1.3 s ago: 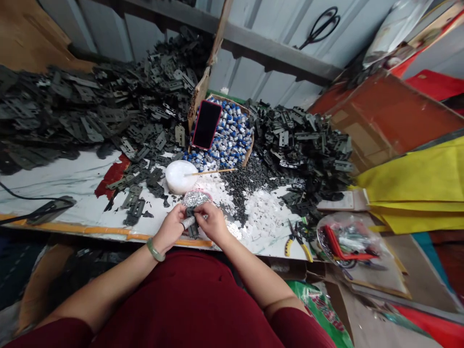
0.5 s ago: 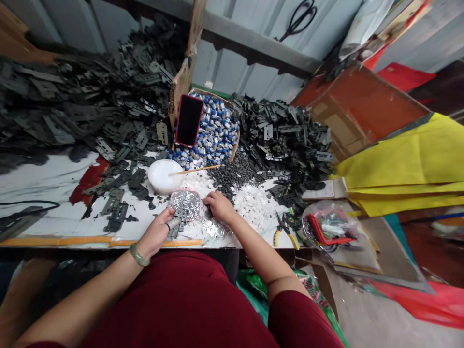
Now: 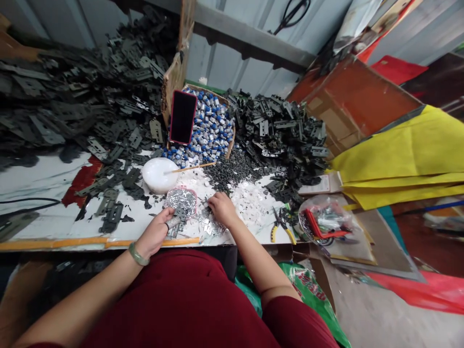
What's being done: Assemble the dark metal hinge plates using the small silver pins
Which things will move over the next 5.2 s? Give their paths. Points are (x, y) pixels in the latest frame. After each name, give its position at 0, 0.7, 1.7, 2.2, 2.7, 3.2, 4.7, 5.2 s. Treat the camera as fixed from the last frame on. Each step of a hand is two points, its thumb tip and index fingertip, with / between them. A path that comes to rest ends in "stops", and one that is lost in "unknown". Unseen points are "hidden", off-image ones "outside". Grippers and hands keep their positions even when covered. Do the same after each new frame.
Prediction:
dark metal hinge plate: (173, 227) (182, 232) (182, 235) (182, 234) (181, 234) (182, 235) (183, 231) (181, 231)
left hand: (183, 221)/(182, 212) (189, 227)/(184, 222) (192, 229)/(183, 226) (191, 231)/(183, 225) (188, 233)/(183, 225) (189, 236)/(184, 227) (188, 231)/(189, 221) (186, 229)/(189, 220)
right hand: (209, 203)/(207, 205) (191, 220)/(192, 223) (192, 224)/(191, 227) (203, 210)/(203, 210) (192, 216)/(192, 218) (188, 222)/(189, 223) (190, 221)/(187, 223) (189, 219)/(186, 218)

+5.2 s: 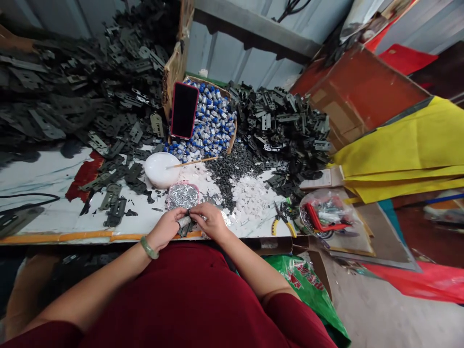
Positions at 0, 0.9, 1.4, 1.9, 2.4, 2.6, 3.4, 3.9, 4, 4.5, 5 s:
dark metal hinge plate: (185, 224) (181, 226) (176, 211) (165, 212) (151, 213) (153, 217) (170, 226) (167, 222) (165, 221) (177, 220) (179, 220)
dark metal hinge cover plate: hidden hidden hidden hidden hidden hidden (276, 186) (260, 163) (252, 166) (197, 218) (182, 214)
thin wooden stick: (192, 162) (192, 162) (192, 162) (189, 159) (193, 175) (186, 164) (191, 164) stops
small blue and white plastic part: hidden hidden hidden (172, 212) (161, 208) (163, 214) (179, 223) (175, 220) (175, 219) (186, 214) hidden
left hand: (189, 223)/(192, 214) (191, 219)/(185, 214) (183, 203)/(174, 199) (174, 203)/(168, 200) (157, 201)/(158, 196) (161, 209)/(163, 201) (178, 217)/(178, 210) (178, 214)/(178, 207) (177, 213)/(177, 206) (187, 214)/(185, 205) (189, 222)/(189, 209)
right hand: (192, 212)/(189, 212) (216, 158)/(212, 154) (185, 204)/(184, 204) (202, 149)/(202, 155) (206, 150)/(205, 156) (199, 158)/(200, 163) (282, 174)/(278, 169) (257, 165)/(253, 157) (251, 167)/(248, 164) (200, 205)/(202, 199) (184, 212)/(191, 213)

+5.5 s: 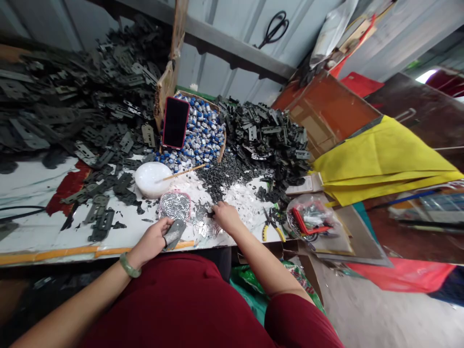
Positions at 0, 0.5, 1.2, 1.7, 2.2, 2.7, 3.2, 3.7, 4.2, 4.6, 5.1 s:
dark metal hinge cover plate: (175, 233) (175, 230) (179, 232) (175, 231) (171, 228) (178, 236) (177, 238) (175, 238) (165, 221) (158, 232) hidden
left hand: (182, 236)/(179, 228) (184, 231)/(182, 225) (186, 237)/(181, 229) (180, 228)/(181, 225) (176, 218)/(181, 222) (175, 237)/(175, 235) (174, 242)/(174, 237) (175, 242)/(177, 238) (164, 206)/(168, 209) (170, 215)/(166, 217) (23, 241)/(24, 233)
right hand: (211, 213)/(212, 214) (207, 208)/(205, 204) (187, 218)/(185, 219) (195, 211)/(196, 212) (183, 219)/(181, 218) (178, 227)/(183, 229) (178, 228)/(183, 231) (174, 249)/(177, 233) (170, 214)/(176, 223) (153, 242)/(156, 227) (167, 218)/(164, 207)

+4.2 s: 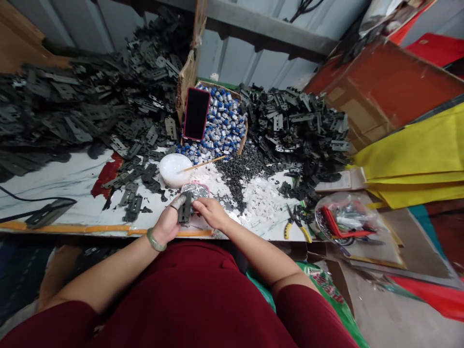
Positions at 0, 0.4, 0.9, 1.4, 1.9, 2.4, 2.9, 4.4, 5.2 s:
dark metal hinge cover plate: (186, 210) (180, 219) hidden hidden hidden hidden hidden hidden hidden
stack of assembled dark hinges: (49, 213) (49, 213) (63, 212) hidden hidden hidden hidden hidden hidden
dark metal hinge plate: (133, 208) (133, 208) (133, 208) (133, 208) (132, 212) (185, 201) (187, 208) (195, 217) (193, 223)
left hand: (185, 196)/(189, 199) (191, 204)/(187, 206) (78, 216)/(78, 209) (59, 228)/(55, 227) (131, 219)/(126, 218) (190, 200)/(185, 194) (194, 207)/(189, 201) (200, 214)/(196, 209) (201, 220)/(193, 216)
right hand: (191, 203)/(196, 212) (175, 228)/(178, 215) (188, 207)/(185, 197) (197, 198)/(197, 196) (196, 195)/(197, 196) (197, 191)/(197, 195) (195, 196)/(195, 197) (208, 205)/(205, 206) (200, 213)/(199, 216)

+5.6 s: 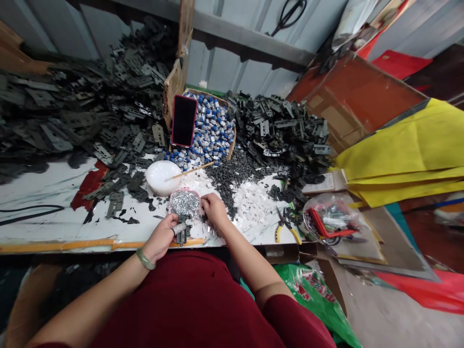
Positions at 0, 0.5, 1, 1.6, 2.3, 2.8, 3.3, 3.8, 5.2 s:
dark metal hinge plate: (181, 231) (183, 229) (182, 234) (182, 234) (183, 229) (182, 230) (177, 236) (181, 216) (153, 233)
small blue and white plastic part: hidden hidden hidden hidden hidden hidden hidden (187, 211) (165, 231)
left hand: (190, 226)/(182, 223) (190, 226)/(183, 221) (188, 234)/(184, 225) (192, 230)/(188, 224) (189, 226)/(189, 217) (185, 231)/(188, 222) (187, 231)/(181, 224) (185, 211)/(177, 205) (164, 223)/(168, 217)
right hand: (201, 201)/(198, 202) (196, 210)/(195, 212) (187, 221)/(189, 222) (249, 185)/(246, 186) (193, 212)/(195, 216) (186, 222)/(194, 219) (216, 162)/(214, 158) (188, 212)/(185, 208) (206, 158)/(205, 166)

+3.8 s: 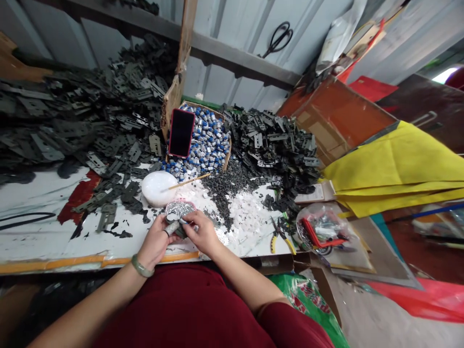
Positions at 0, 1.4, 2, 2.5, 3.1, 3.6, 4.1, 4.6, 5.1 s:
dark metal hinge plate: (176, 229) (148, 249) (160, 252) (172, 238) (171, 238) hidden hidden hidden hidden
small blue and white plastic part: (183, 223) (160, 246) (170, 249) (180, 234) hidden hidden hidden hidden hidden
dark metal hinge cover plate: hidden hidden (270, 202) (235, 196) (176, 232) (174, 238) (170, 236) (166, 242) (163, 238)
left hand: (181, 224)/(173, 217) (160, 237)/(163, 231) (171, 240)/(172, 234) (178, 230)/(177, 224) (180, 239)/(176, 226) (180, 241)/(181, 228) (177, 232)/(173, 228) (173, 230)/(170, 229) (169, 229)/(164, 234)
right hand: (184, 224)/(180, 220) (203, 170)/(202, 177) (266, 201)/(269, 201) (237, 199)/(238, 203) (180, 235)/(185, 237) (182, 231)/(186, 237) (170, 235)/(175, 246) (158, 261)/(160, 237) (193, 231)/(193, 223)

